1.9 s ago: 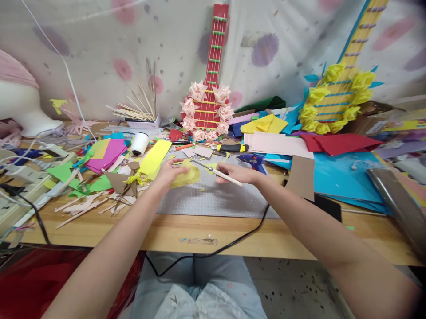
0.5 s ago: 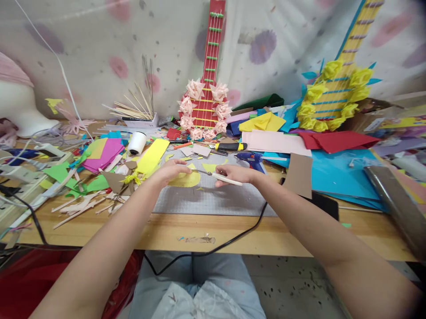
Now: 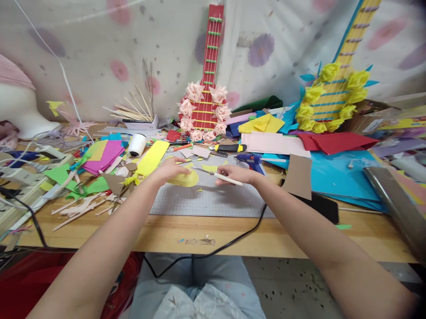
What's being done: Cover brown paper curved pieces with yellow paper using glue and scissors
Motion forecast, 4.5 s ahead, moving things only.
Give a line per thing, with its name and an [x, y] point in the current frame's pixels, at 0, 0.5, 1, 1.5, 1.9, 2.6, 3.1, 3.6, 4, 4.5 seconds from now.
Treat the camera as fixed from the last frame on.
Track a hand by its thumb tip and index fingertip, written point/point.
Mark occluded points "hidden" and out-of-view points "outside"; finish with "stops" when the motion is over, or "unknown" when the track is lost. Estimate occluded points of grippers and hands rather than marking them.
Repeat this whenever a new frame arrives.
white-handled scissors: [218, 175] [211, 161] [211, 162] [203, 174] [199, 172] [201, 172] [202, 172] [211, 174] stops
yellow paper with brown curved piece: [186, 178] [194, 168] [180, 160] [175, 163] [176, 164] [177, 165] [178, 165] [183, 166] stops
left hand: [192, 173]/[188, 163] [190, 162]/[181, 151] [189, 167]/[184, 164] [185, 168]/[181, 163] [187, 169]/[185, 163] [187, 170]/[185, 163] [187, 170]/[185, 164] [193, 172]/[187, 166] stops
right hand: [216, 185]/[224, 179] [196, 168]/[208, 162] [201, 163]/[209, 163] [198, 183]/[206, 174] [192, 181]/[202, 173] [195, 180]/[205, 171] [196, 177]/[206, 169] [204, 182]/[211, 177] stops

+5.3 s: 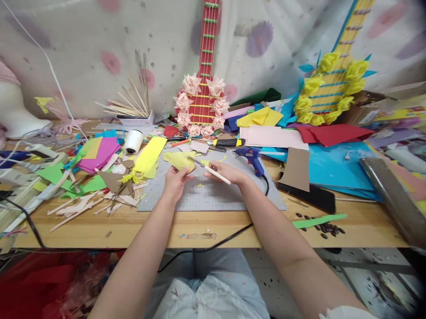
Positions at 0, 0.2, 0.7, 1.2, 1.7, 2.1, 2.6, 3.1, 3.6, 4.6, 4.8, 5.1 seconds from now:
white-handled scissors: [208, 169] [208, 169] [215, 168] [221, 169] [221, 171] [219, 171] stops
yellow paper with brown curved piece: [180, 161] [180, 161] [182, 155] [186, 154] [194, 160] stops
left hand: [191, 167]/[187, 162] [191, 167]/[187, 162] [187, 166]/[179, 161] [183, 163]/[179, 158] [187, 165]/[185, 159] stops
right hand: [201, 176]/[210, 174] [201, 175]/[211, 174] [210, 177]/[217, 174] [218, 178]/[226, 175] [219, 180]/[227, 176] [217, 181]/[226, 176] [217, 181]/[225, 176] [216, 181]/[225, 175] stops

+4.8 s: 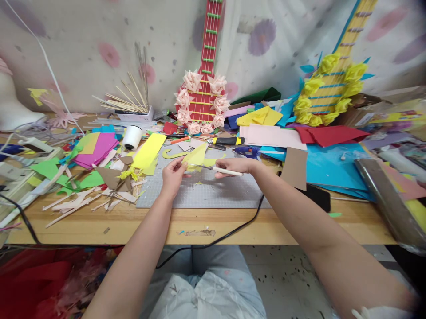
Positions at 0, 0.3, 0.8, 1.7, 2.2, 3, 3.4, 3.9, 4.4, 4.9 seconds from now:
white-handled scissors: [217, 169] [218, 169] [217, 169] [217, 170] [216, 170] [231, 172] [229, 169] [225, 167] stops
yellow paper with brown curved piece: [194, 157] [195, 157] [195, 157] [196, 157] [196, 157] [188, 163] [189, 165] stops
left hand: [189, 163]/[187, 156] [188, 163]/[186, 156] [189, 163]/[187, 156] [189, 163]/[187, 157] [188, 162]/[187, 157] [178, 162]/[179, 156] [180, 162]/[181, 156] stops
right hand: [214, 178]/[222, 173] [214, 178]/[222, 173] [214, 178]/[223, 173] [214, 179]/[223, 174] [214, 178]/[223, 173] [232, 181]/[237, 179] [226, 178]/[234, 176] [223, 177]/[231, 174] stops

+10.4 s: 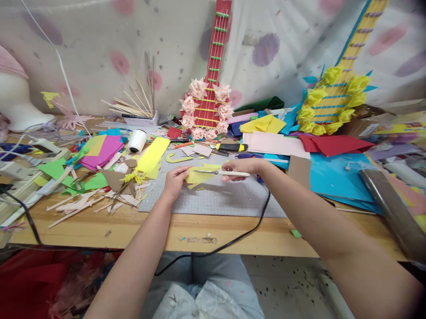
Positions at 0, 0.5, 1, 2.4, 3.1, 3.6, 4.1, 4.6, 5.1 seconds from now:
white-handled scissors: [222, 173] [222, 173] [227, 171] [217, 165] [221, 179] [221, 177] [220, 176] [219, 175] [220, 172]
yellow paper with brown curved piece: [198, 176] [198, 176] [190, 166] [184, 159] [185, 159] [189, 162] stops
left hand: [191, 171]/[192, 167] [192, 171]/[193, 167] [184, 165]/[184, 161] [186, 167]/[185, 163] [188, 168]/[187, 164] [192, 171]/[190, 167] stops
right hand: [221, 182]/[228, 178] [221, 182]/[229, 177] [224, 181]/[230, 175] [209, 169]/[216, 168] [217, 184]/[222, 188] [217, 181]/[222, 185] [216, 182]/[222, 182] [214, 182]/[221, 182] [214, 178]/[221, 177]

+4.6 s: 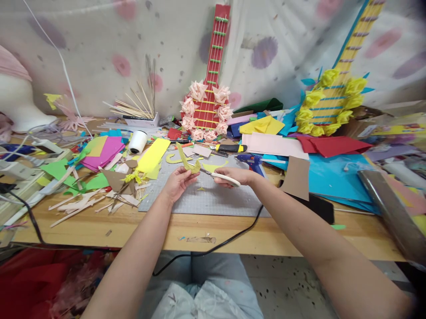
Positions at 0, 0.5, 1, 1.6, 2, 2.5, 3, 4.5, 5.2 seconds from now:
yellow paper with brown curved piece: [189, 164] [189, 164] [194, 170] [200, 168] [203, 169] [195, 169] [195, 169] [188, 170] [183, 172]
blue hot glue gun: [252, 160] [252, 160] [252, 160] [252, 160] [252, 160] [253, 162] [258, 155] [203, 171] [198, 172]
left hand: [192, 172]/[189, 171] [190, 171]/[188, 168] [192, 175]/[192, 170] [197, 171]/[197, 160] [203, 176]/[204, 173] [190, 175]/[193, 173] [189, 175]/[192, 174] [178, 172]/[185, 170] [174, 175]/[184, 169]
right hand: [213, 182]/[220, 182] [213, 178]/[220, 178] [220, 179]/[220, 165] [209, 170]/[218, 170] [215, 168]/[220, 169] [251, 170]/[259, 168] [250, 159]/[251, 161] [197, 177]/[201, 176] [193, 178]/[197, 177]

